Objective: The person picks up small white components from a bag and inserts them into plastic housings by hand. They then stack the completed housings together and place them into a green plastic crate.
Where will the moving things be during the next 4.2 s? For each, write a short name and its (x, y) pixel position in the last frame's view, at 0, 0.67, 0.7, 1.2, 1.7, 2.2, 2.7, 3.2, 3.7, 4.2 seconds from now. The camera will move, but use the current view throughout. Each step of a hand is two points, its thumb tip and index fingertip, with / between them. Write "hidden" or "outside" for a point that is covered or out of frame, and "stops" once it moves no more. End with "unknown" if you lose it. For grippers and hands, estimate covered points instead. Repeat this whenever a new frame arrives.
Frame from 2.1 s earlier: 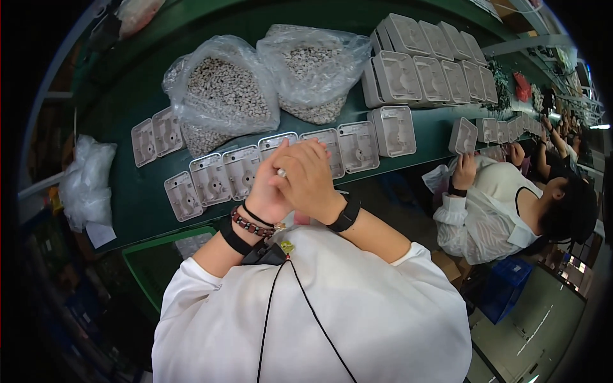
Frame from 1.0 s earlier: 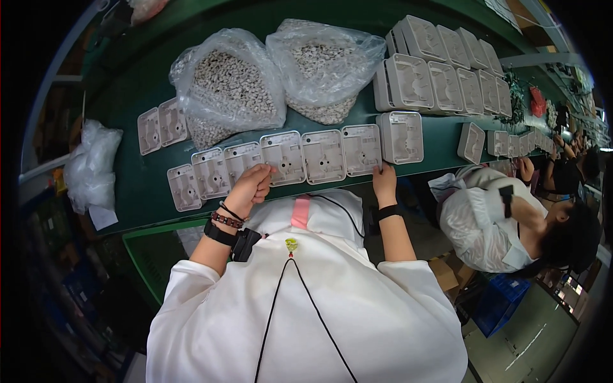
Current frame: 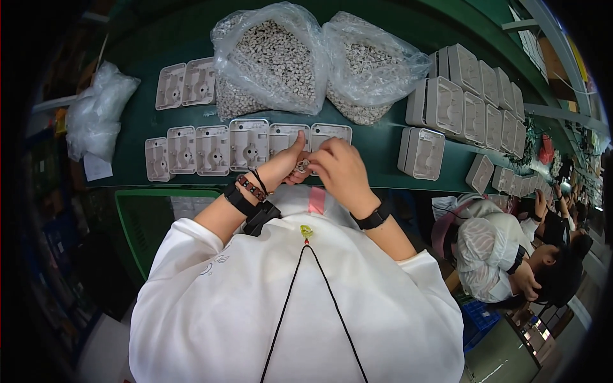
handful of small white components: (302, 167) hidden hidden hidden hidden (289, 153) hidden hidden hidden (247, 153)
left hand: (301, 131)/(307, 170) (322, 153)/(318, 167) (322, 154)/(319, 167) (317, 158)/(318, 149) (314, 161)/(317, 151) (279, 124)/(302, 147) (261, 141)/(274, 159) (276, 157)/(272, 151) (275, 154)/(268, 147) (228, 127)/(262, 124)
right hand: (316, 165)/(318, 157) (325, 162)/(327, 158) (326, 161)/(328, 157) (337, 135)/(336, 131) (332, 133)/(329, 131) (296, 160)/(291, 151) (274, 157)/(274, 152) (289, 138)/(286, 132) (296, 133)/(290, 133) (255, 157)/(250, 146)

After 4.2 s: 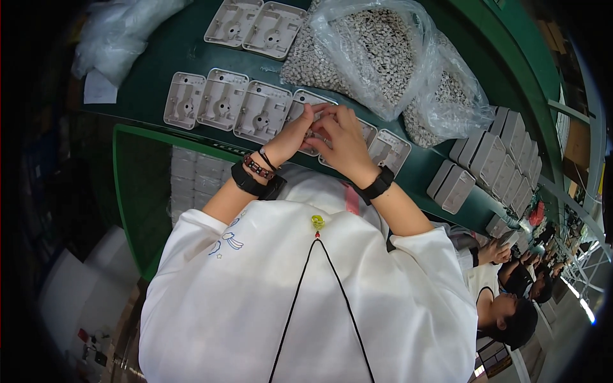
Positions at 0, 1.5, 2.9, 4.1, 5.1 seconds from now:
left hand: (306, 98)/(332, 107) (290, 122)/(284, 112) (242, 90)/(278, 91) (253, 106)/(245, 104) (247, 108)/(242, 103)
right hand: (318, 140)/(317, 127) (313, 103)/(311, 100) (277, 131)/(273, 121) (268, 89)/(269, 88) (392, 164)/(405, 154)

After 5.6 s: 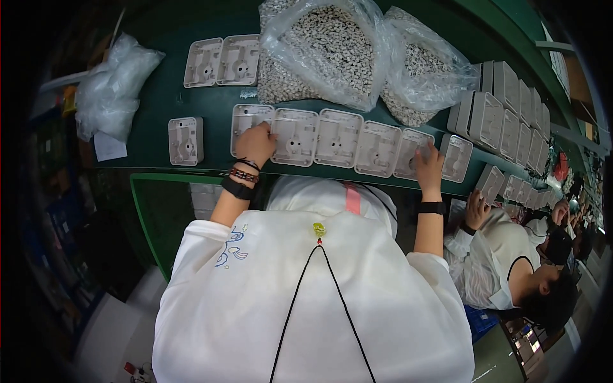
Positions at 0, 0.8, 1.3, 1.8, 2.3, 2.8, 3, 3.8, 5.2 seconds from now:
grey plastic housing: (185, 141) (185, 141) (185, 141) (185, 141) (185, 141) (185, 141) (185, 141) (183, 142) (245, 135)
grey plastic housing: (252, 129) (272, 127) (272, 127) (272, 127) (278, 136) (265, 139) stops
grey plastic housing: (294, 137) (312, 141) stops
grey plastic housing: (339, 138) (350, 144) stops
handful of small white components: hidden (272, 139) hidden hidden hidden (239, 130) (247, 133) hidden hidden
left hand: (275, 135)/(267, 133) (253, 116)/(278, 113) (272, 137)/(283, 137) (262, 132)/(269, 145) (263, 138)/(258, 136) (228, 117)/(246, 116) (229, 115)/(246, 112) (195, 118)/(184, 108) (227, 126)/(226, 122)
right hand: (415, 153)/(428, 142) (278, 147)/(273, 128) (282, 150)/(274, 133) (271, 139)/(267, 132) (273, 113)/(272, 112) (261, 118)/(255, 112) (250, 139)/(241, 126) (261, 127)/(259, 123) (237, 111)/(235, 111)

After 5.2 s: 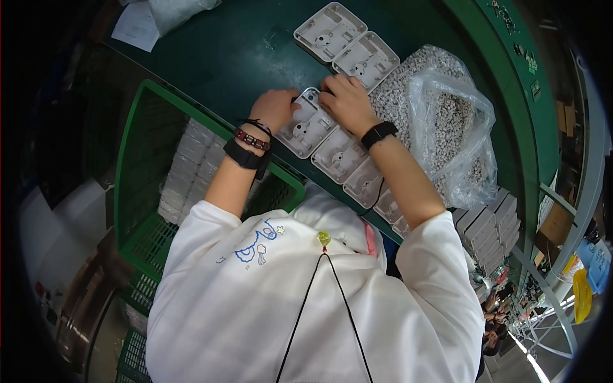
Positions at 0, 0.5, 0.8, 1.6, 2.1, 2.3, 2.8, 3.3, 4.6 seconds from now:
grey plastic housing: (306, 124) (306, 124) (307, 125) (312, 123) (333, 139) (362, 163) (395, 191) (369, 167) (428, 235)
grey plastic housing: (341, 153) (341, 153) (341, 153) (334, 147) (334, 146) (359, 168) (386, 189) (385, 187) (432, 247)
grey plastic housing: (368, 181) (368, 181) (368, 181) (371, 179) (374, 181) (394, 201) (418, 220) (421, 223) (452, 268)
grey plastic housing: (392, 202) (392, 202) (392, 202) (418, 211) (423, 222) (440, 242) (460, 260) (474, 264) (474, 264)
grey plastic housing: (406, 224) (406, 224) (416, 227) (437, 233) (435, 239) (447, 256) (462, 267) (470, 264) (470, 264)
grey plastic housing: hidden hidden hidden (436, 237) (434, 240) (442, 251) (453, 258) stops
grey plastic housing: hidden hidden hidden (453, 248) (454, 254) (457, 263) (464, 268) stops
left hand: (297, 105)/(296, 99) (297, 107)/(296, 102) (295, 108)/(293, 102) (279, 95)/(269, 84) (281, 96)/(271, 82) (318, 124)/(309, 107) (366, 162)/(363, 146) (373, 166)/(369, 148) (428, 227)/(429, 221)
right hand: (327, 104)/(325, 102) (321, 103)/(318, 99) (362, 116)/(352, 105) (429, 241)/(442, 244) (425, 242)/(437, 239) (431, 251)/(441, 249) (445, 258)/(452, 257) (443, 250)/(451, 248) (446, 256)/(444, 259)

